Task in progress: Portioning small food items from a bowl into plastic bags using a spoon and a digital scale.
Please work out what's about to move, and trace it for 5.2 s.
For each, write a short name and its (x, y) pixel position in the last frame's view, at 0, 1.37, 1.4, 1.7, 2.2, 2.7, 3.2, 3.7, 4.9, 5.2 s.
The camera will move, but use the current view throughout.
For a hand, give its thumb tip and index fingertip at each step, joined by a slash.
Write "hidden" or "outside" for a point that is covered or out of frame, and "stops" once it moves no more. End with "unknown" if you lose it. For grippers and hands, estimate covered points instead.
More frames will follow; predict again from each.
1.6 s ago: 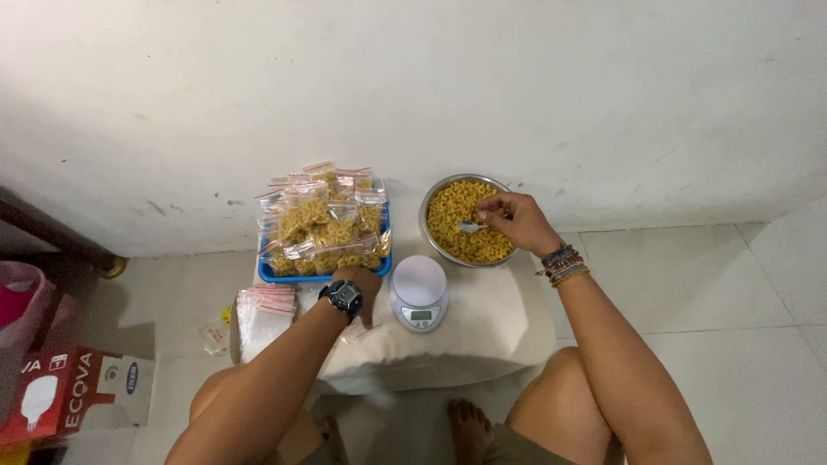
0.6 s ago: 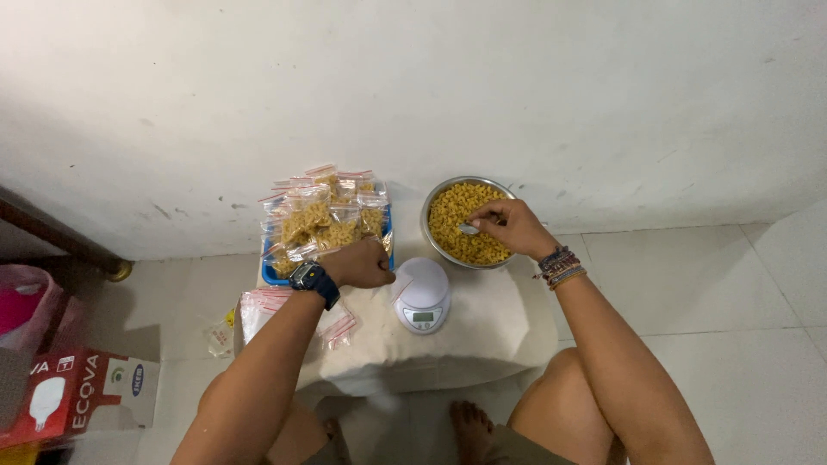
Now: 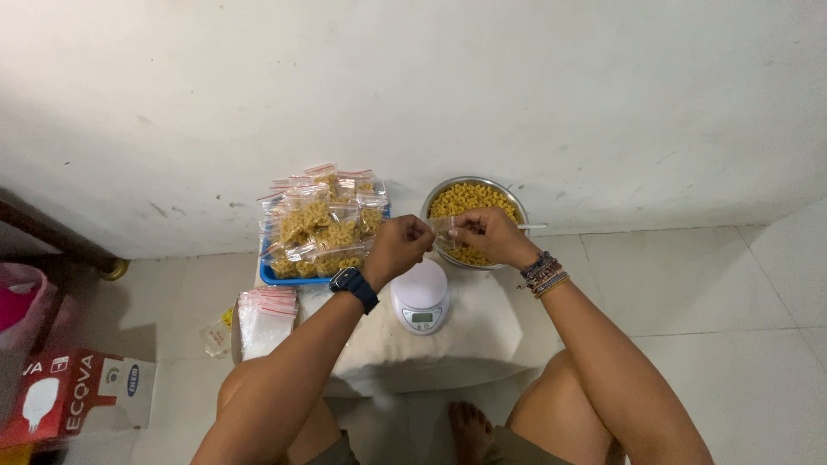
small clear zip bag: (441, 230) (455, 235) (455, 235) (455, 235) (457, 234) (456, 228) (453, 229) (452, 228) (463, 232) (465, 229)
left hand: (430, 238)/(429, 238) (467, 248)/(461, 214) (467, 249)/(461, 214) (470, 247)/(460, 213) (475, 245)/(462, 211) (466, 239)/(458, 206) (465, 240)/(458, 208) (460, 239)/(456, 207) (469, 239)/(470, 213) (472, 232)/(467, 208)
right hand: (454, 231)/(455, 233) (472, 229)/(470, 218) (473, 229)/(470, 217) (473, 229)/(473, 219) (470, 226)/(474, 218) (492, 226)/(491, 224) (501, 238)/(497, 230) (507, 240)/(509, 246) (512, 222)/(512, 226) (496, 215)/(498, 218)

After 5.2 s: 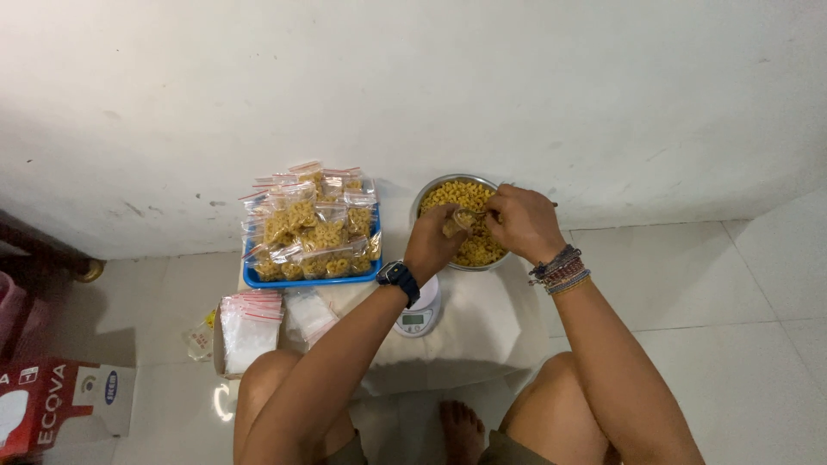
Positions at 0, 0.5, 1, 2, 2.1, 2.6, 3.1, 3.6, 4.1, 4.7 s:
metal spoon: (491, 212) (495, 220) (481, 241) (500, 213) (496, 213) (497, 199) (487, 235) (491, 234) (501, 216) (495, 199)
small clear zip bag: (456, 225) (443, 212) (444, 213) (452, 225) (453, 226) (448, 219) (442, 214) (443, 214) (452, 225) (449, 219)
right hand: (488, 210)/(490, 213) (505, 221)/(504, 219) (482, 237)/(482, 244) (506, 207)/(507, 216) (502, 207)/(502, 214) (502, 198)/(502, 200) (497, 241)/(503, 245) (493, 231)/(498, 232) (509, 214)/(512, 218) (499, 198)/(499, 199)

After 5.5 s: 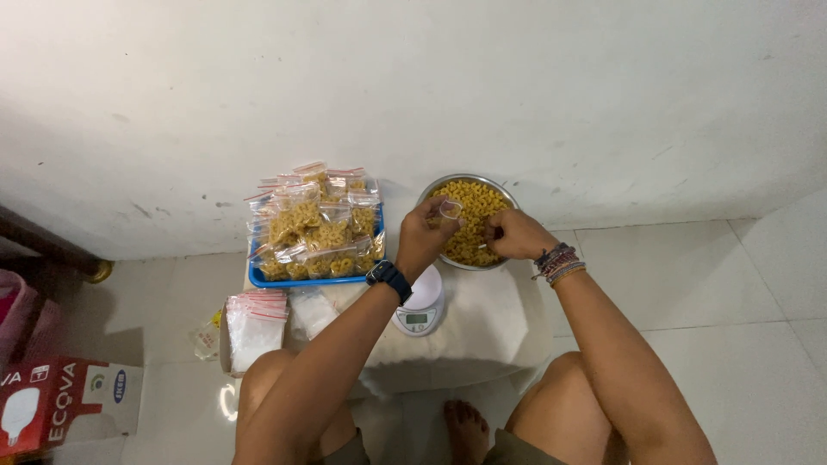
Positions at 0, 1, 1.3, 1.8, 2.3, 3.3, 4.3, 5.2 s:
metal spoon: (487, 238) (493, 216) (491, 204) (498, 226) (485, 241) (497, 214) (504, 209) (499, 228)
small clear zip bag: (447, 214) (462, 225) (453, 219) (440, 211) (443, 211) (458, 224) (453, 223) (449, 213)
right hand: (494, 241)/(494, 244) (494, 214)/(500, 219) (493, 201)/(492, 200) (507, 227)/(506, 221) (494, 235)/(499, 241) (503, 212)/(505, 219) (509, 207)/(511, 213) (507, 226)/(509, 228)

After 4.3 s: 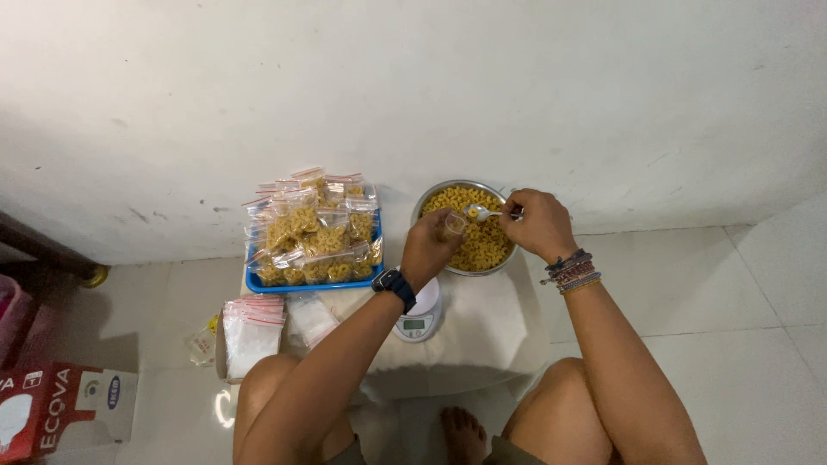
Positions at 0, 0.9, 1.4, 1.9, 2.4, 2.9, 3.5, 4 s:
metal spoon: (501, 213) (497, 232) (493, 240) (503, 243) stops
small clear zip bag: (451, 227) (446, 217) (445, 216) (456, 230) (463, 229) (464, 231) (454, 238) (438, 262)
left hand: (461, 237)/(449, 210) (463, 220)/(446, 201) (460, 213)/(449, 198) (451, 212)/(455, 209) (469, 246)/(467, 233) (468, 255)/(464, 241) (461, 255)/(447, 255) (446, 273)/(431, 268)
right hand: (507, 211)/(508, 217) (505, 230)/(506, 232) (507, 238)/(507, 240) (479, 211)/(474, 196) (473, 218)/(475, 213) (473, 218)/(474, 212) (461, 222)/(461, 211) (452, 240)/(448, 231)

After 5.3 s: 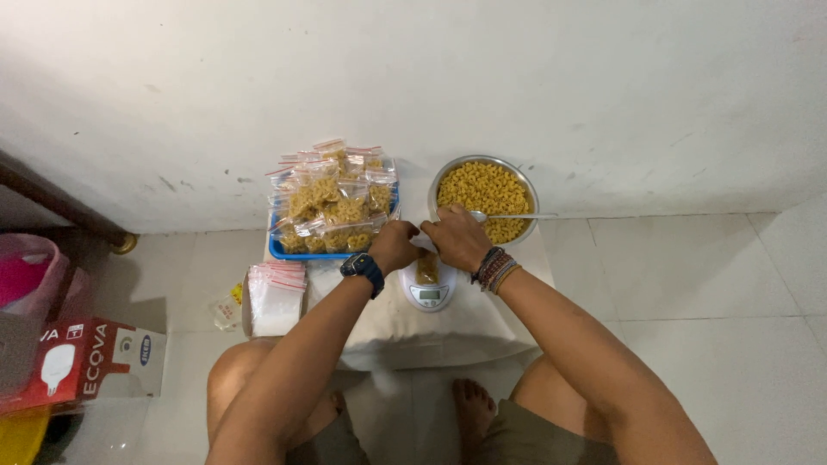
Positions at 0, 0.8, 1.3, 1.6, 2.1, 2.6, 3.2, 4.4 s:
small clear zip bag: (426, 262) (427, 264) (427, 264) (427, 264) (427, 264) (427, 266) (428, 266) (464, 209)
left hand: (427, 253)/(415, 233) (421, 236)/(418, 226) (419, 241)/(418, 232) (420, 242)/(421, 234) (422, 243)/(423, 237) (422, 248)/(421, 240) (426, 249)/(425, 248) (475, 223)/(461, 190)
right hand: (438, 234)/(430, 230) (448, 204)/(440, 194) (471, 198)/(462, 185) (469, 200)/(459, 188) (471, 203)/(464, 189) (473, 203)/(464, 187) (466, 209)/(458, 200) (479, 201)/(472, 198)

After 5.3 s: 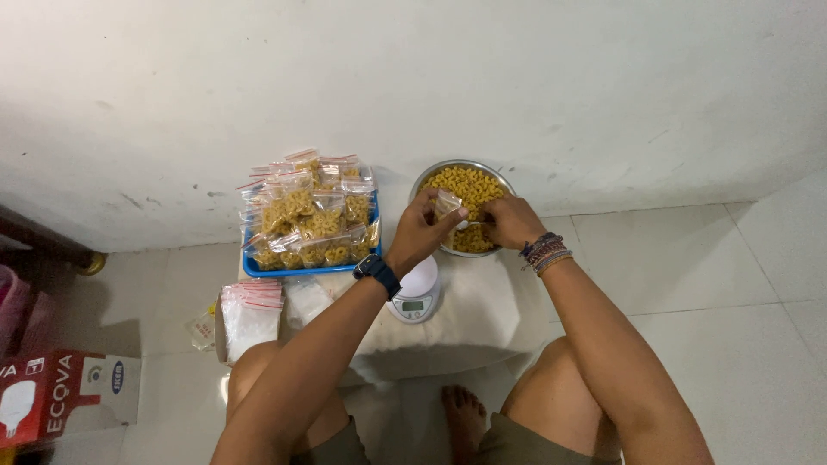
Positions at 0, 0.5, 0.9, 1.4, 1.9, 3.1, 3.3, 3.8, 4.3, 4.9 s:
metal spoon: (483, 223) (490, 189) (476, 207) (472, 213) (472, 216) (472, 213) (474, 210) (494, 206) stops
small clear zip bag: (447, 208) (439, 205) (443, 213) (445, 218) (446, 222) (446, 222) (444, 218) (429, 200) (432, 208) (425, 233)
left hand: (463, 211)/(447, 194) (459, 213)/(444, 185) (458, 227)/(452, 195) (456, 231)/(456, 201) (458, 236)/(458, 204) (458, 234)/(459, 201) (456, 230)/(455, 198) (450, 202)/(428, 186) (448, 214)/(427, 192) (428, 251)/(425, 225)
right hand: (485, 224)/(485, 220) (499, 189)/(494, 188) (479, 205)/(482, 206) (473, 213)/(480, 216) (474, 216)/(481, 220) (473, 213)/(480, 216) (477, 208)/(479, 213) (500, 206)/(501, 206) (451, 211)/(454, 211) (444, 215)/(441, 217)

